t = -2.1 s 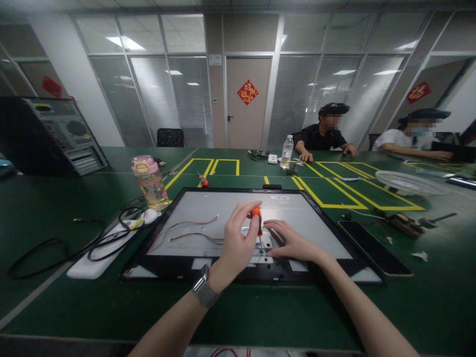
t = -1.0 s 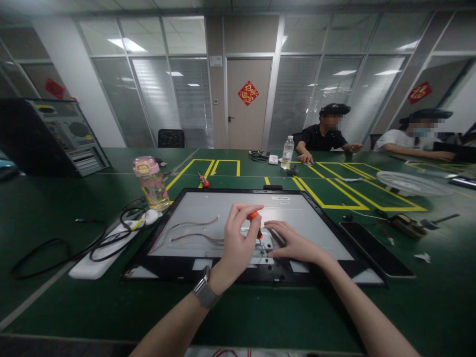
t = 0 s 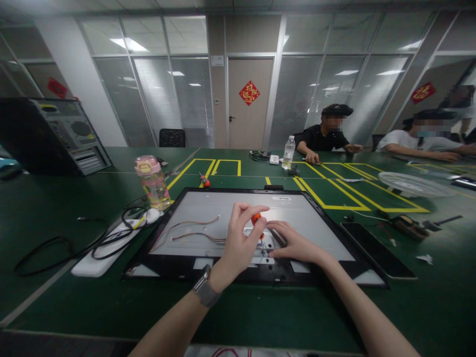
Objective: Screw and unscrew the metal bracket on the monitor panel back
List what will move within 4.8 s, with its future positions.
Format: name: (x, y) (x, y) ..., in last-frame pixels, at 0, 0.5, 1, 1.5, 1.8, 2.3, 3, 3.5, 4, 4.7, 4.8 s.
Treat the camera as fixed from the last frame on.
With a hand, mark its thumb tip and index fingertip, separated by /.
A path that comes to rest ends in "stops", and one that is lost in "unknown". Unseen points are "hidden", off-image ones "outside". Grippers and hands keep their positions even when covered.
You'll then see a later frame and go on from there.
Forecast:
left hand: (259, 217)/(268, 208) (256, 215)/(265, 201) (261, 218)/(267, 205) (261, 219)/(268, 205) (262, 221)/(269, 207) (257, 219)/(267, 207) (268, 223)/(271, 210) (260, 220)/(264, 207) (264, 222)/(270, 212) (266, 223)/(267, 207) (262, 220)/(262, 204)

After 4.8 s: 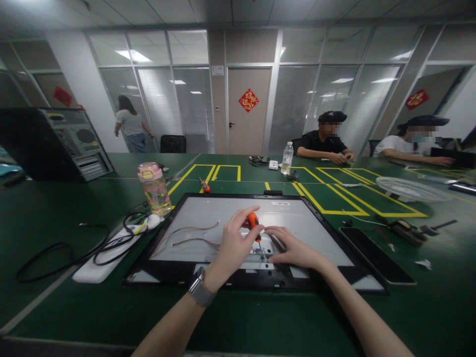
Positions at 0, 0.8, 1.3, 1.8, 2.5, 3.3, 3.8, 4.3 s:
orange and black screwdriver: (256, 231) (226, 225) (232, 228) (230, 231) (231, 231) (231, 228) (229, 233) (228, 234)
left hand: (261, 225)/(261, 209) (228, 213)/(220, 203) (234, 219)/(229, 208) (227, 215)/(233, 214) (232, 215)/(235, 213) (230, 214)/(235, 207) (229, 214)/(233, 212) (227, 215)/(235, 215)

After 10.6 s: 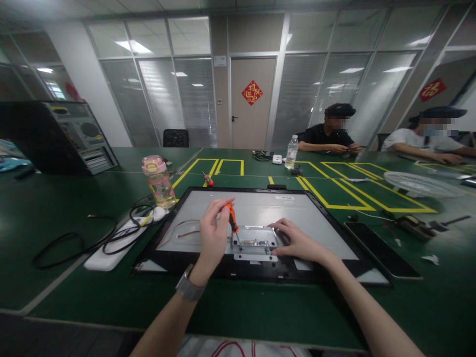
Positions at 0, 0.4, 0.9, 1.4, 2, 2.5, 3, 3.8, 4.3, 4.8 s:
left hand: (228, 207)/(236, 201) (231, 207)/(236, 202) (233, 210)/(239, 203) (231, 210)/(240, 201) (238, 211)/(239, 204) (231, 206)/(237, 202) (227, 205)/(235, 200) (232, 208)/(237, 206) stops

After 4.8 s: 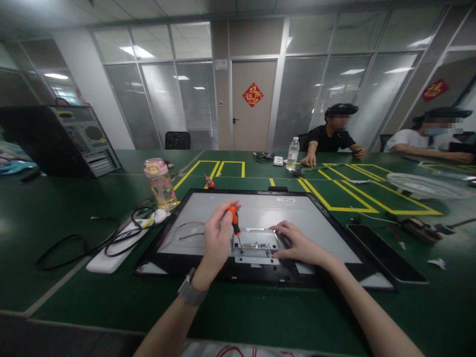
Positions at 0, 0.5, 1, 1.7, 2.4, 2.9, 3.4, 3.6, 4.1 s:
left hand: (231, 211)/(239, 204) (231, 211)/(238, 206) (233, 211)/(238, 208) (235, 213)/(240, 204) (240, 215)/(238, 208) (236, 213)/(240, 206) stops

